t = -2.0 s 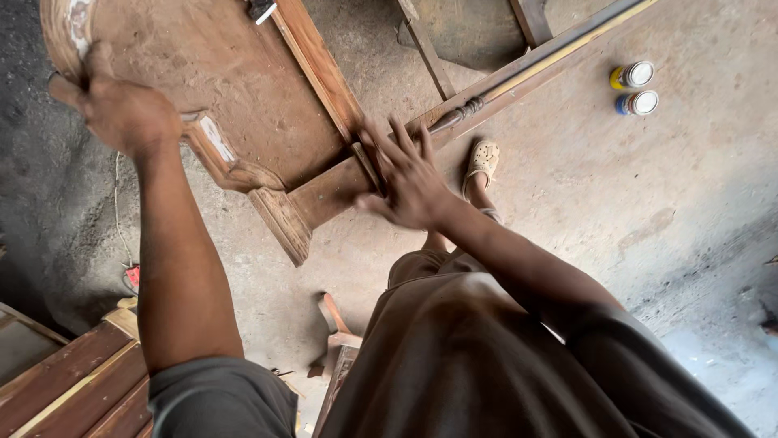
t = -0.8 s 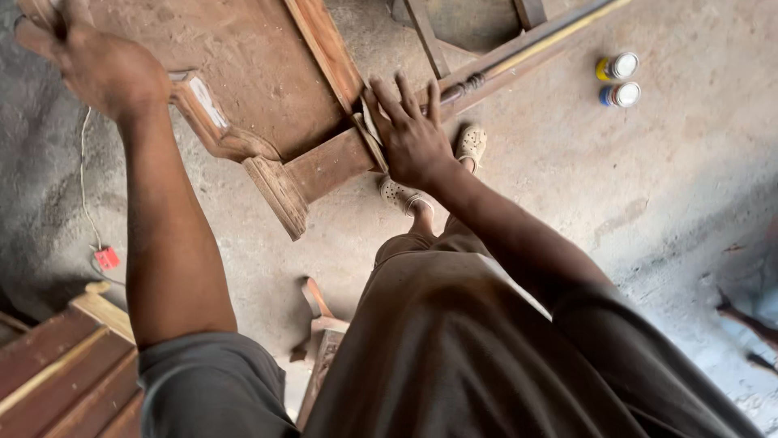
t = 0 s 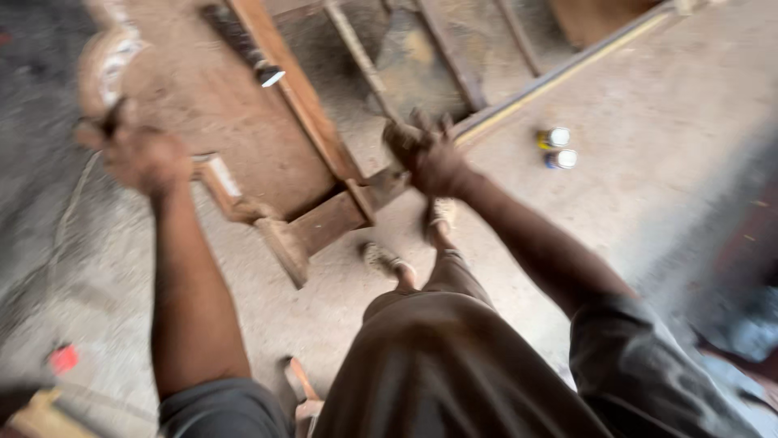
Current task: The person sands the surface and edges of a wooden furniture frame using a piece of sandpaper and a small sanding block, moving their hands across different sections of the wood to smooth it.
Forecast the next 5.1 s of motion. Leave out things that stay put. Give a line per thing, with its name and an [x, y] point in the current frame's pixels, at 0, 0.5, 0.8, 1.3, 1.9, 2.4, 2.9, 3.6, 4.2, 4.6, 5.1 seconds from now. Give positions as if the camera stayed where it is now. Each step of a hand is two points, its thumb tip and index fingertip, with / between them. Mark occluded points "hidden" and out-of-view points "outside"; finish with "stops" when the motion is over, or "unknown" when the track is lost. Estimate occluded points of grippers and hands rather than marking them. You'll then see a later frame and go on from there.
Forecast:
folded reddish-brown sandpaper: [399, 139] outside [519, 213] [555, 156] [490, 191] [374, 213] [391, 220] [367, 203] [369, 207] [377, 247] [367, 220]
left hand: [124, 112]/[112, 115] [257, 236]/[224, 215] [384, 296]/[376, 285] [432, 351]/[423, 341] [349, 282]/[336, 230] [341, 278]/[324, 237] [328, 267]/[312, 224] [324, 270]/[304, 229] [335, 279]/[315, 242] [318, 277]/[313, 241] [323, 271]/[302, 230]
right hand: [404, 166]/[387, 134] [626, 2]/outside [515, 219]/[516, 224] [561, 157]/[560, 171] [495, 207]/[497, 206] [381, 229]/[369, 222] [389, 222]/[371, 191] [384, 222]/[361, 216] [393, 229]/[381, 225] [390, 254]/[378, 239] [383, 246]/[372, 234]

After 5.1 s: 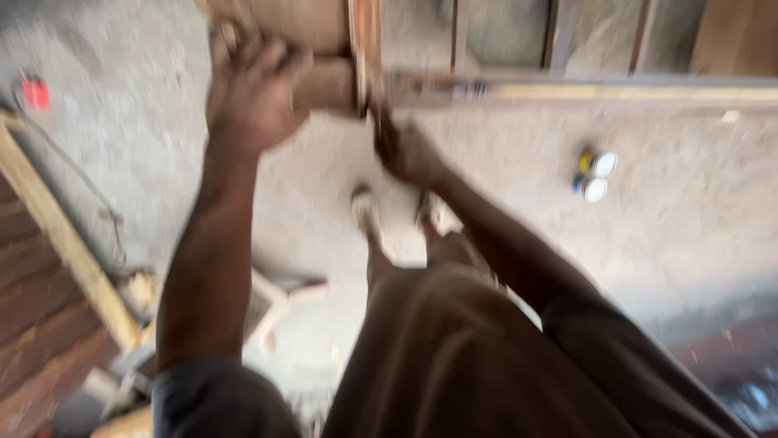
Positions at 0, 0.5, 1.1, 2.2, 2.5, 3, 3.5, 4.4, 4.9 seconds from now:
folded reddish-brown sandpaper: [378, 119] [381, 101] [389, 118] [384, 140] [374, 150] [383, 123] [389, 117] [412, 96] [405, 118]
left hand: [305, 126]/[306, 68] [317, 134]/[322, 78] [316, 147]/[324, 95] [327, 136]/[334, 86] [325, 134]/[331, 85] [325, 142]/[329, 98] [327, 118]/[331, 71] [324, 126]/[332, 81] [326, 124]/[337, 76]
right hand: [378, 155]/[374, 135] [381, 149]/[374, 134] [384, 174]/[384, 154] [388, 151]/[374, 143] [379, 154]/[372, 152] [382, 132]/[375, 114] [384, 147]/[372, 139] [422, 129]/[404, 98] [401, 123]/[396, 94]

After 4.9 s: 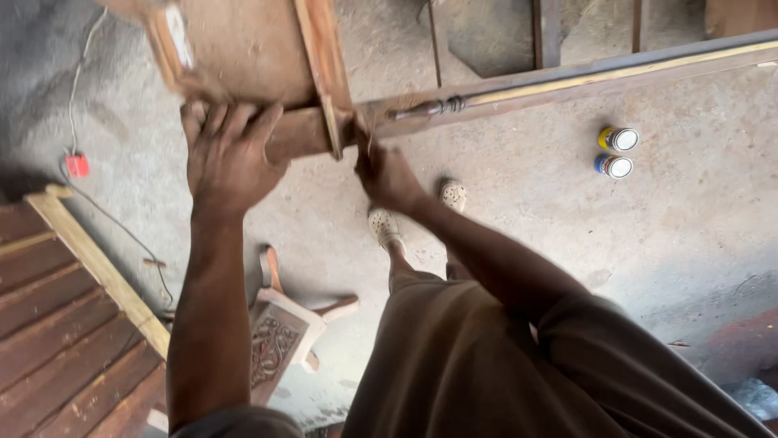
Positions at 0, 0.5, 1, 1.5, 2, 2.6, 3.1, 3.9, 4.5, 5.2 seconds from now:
folded reddish-brown sandpaper: [363, 136] [363, 121] [356, 123] [356, 139] [361, 148] [361, 92] [358, 202] [354, 190] [342, 174] [351, 138]
left hand: [284, 158]/[282, 110] [283, 168]/[279, 127] [282, 161]/[279, 113] [273, 143]/[268, 97] [269, 146]/[264, 103] [270, 148]/[270, 107] [269, 142]/[266, 97] [332, 189]/[343, 186] [326, 172]/[325, 165] [331, 66]/[320, 49]
right hand: [360, 141]/[348, 114] [357, 154]/[354, 149] [369, 148]/[362, 105] [370, 154]/[356, 118] [369, 159]/[358, 113] [358, 126]/[344, 104] [366, 181]/[364, 172] [356, 213]/[363, 181] [342, 202]/[333, 176] [340, 161]/[351, 126]

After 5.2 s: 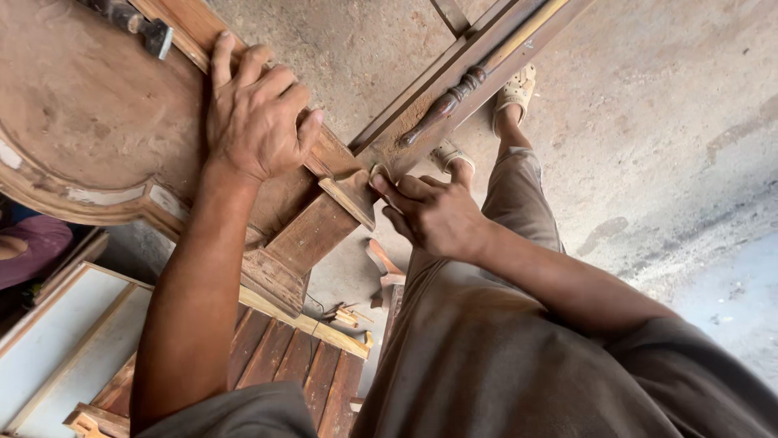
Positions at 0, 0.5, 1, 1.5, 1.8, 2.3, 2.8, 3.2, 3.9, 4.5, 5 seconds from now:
folded reddish-brown sandpaper: [381, 180] [363, 158] [357, 163] [379, 184] [373, 177] [359, 161] [354, 162] [352, 166] [359, 183] [363, 189] [346, 156]
left hand: [321, 112]/[302, 102] [308, 102]/[295, 100] [312, 116]/[293, 108] [311, 105]/[287, 100] [309, 100]/[291, 95] [304, 91]/[292, 86] [307, 110]/[290, 102] [301, 100]/[281, 88] [304, 101]/[282, 92] [302, 96]/[281, 93] [295, 92]/[280, 84]
right hand: [383, 209]/[373, 170] [389, 207]/[375, 181] [372, 192]/[367, 174] [389, 212]/[369, 174] [380, 205]/[366, 175] [379, 201]/[369, 172] [355, 182]/[350, 161] [361, 191]/[354, 165] [367, 196]/[346, 165] [368, 209]/[350, 175] [358, 186]/[354, 162]

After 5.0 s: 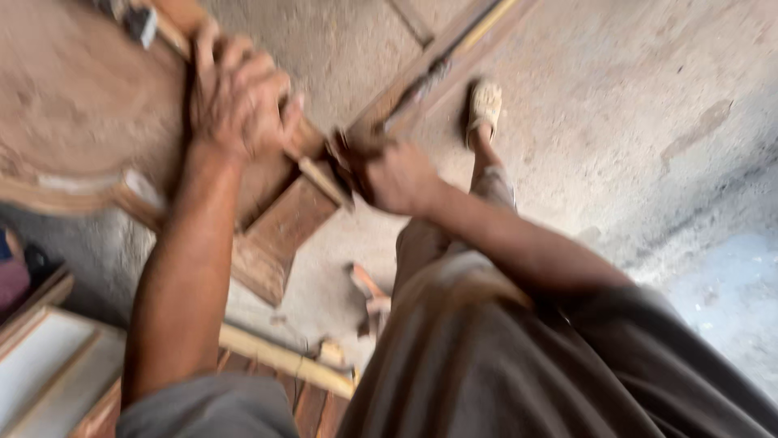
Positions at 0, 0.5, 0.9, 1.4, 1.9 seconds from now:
folded reddish-brown sandpaper: [342, 156] [356, 176] [359, 163] [353, 187] [350, 170]
left hand: [292, 97]/[277, 91] [298, 115]/[276, 110] [304, 118]/[284, 110] [301, 114]/[280, 109] [302, 100]/[281, 94]
right hand: [354, 183]/[349, 162] [356, 185]/[347, 162] [384, 196]/[400, 203] [365, 207]/[343, 172] [359, 191]/[340, 161]

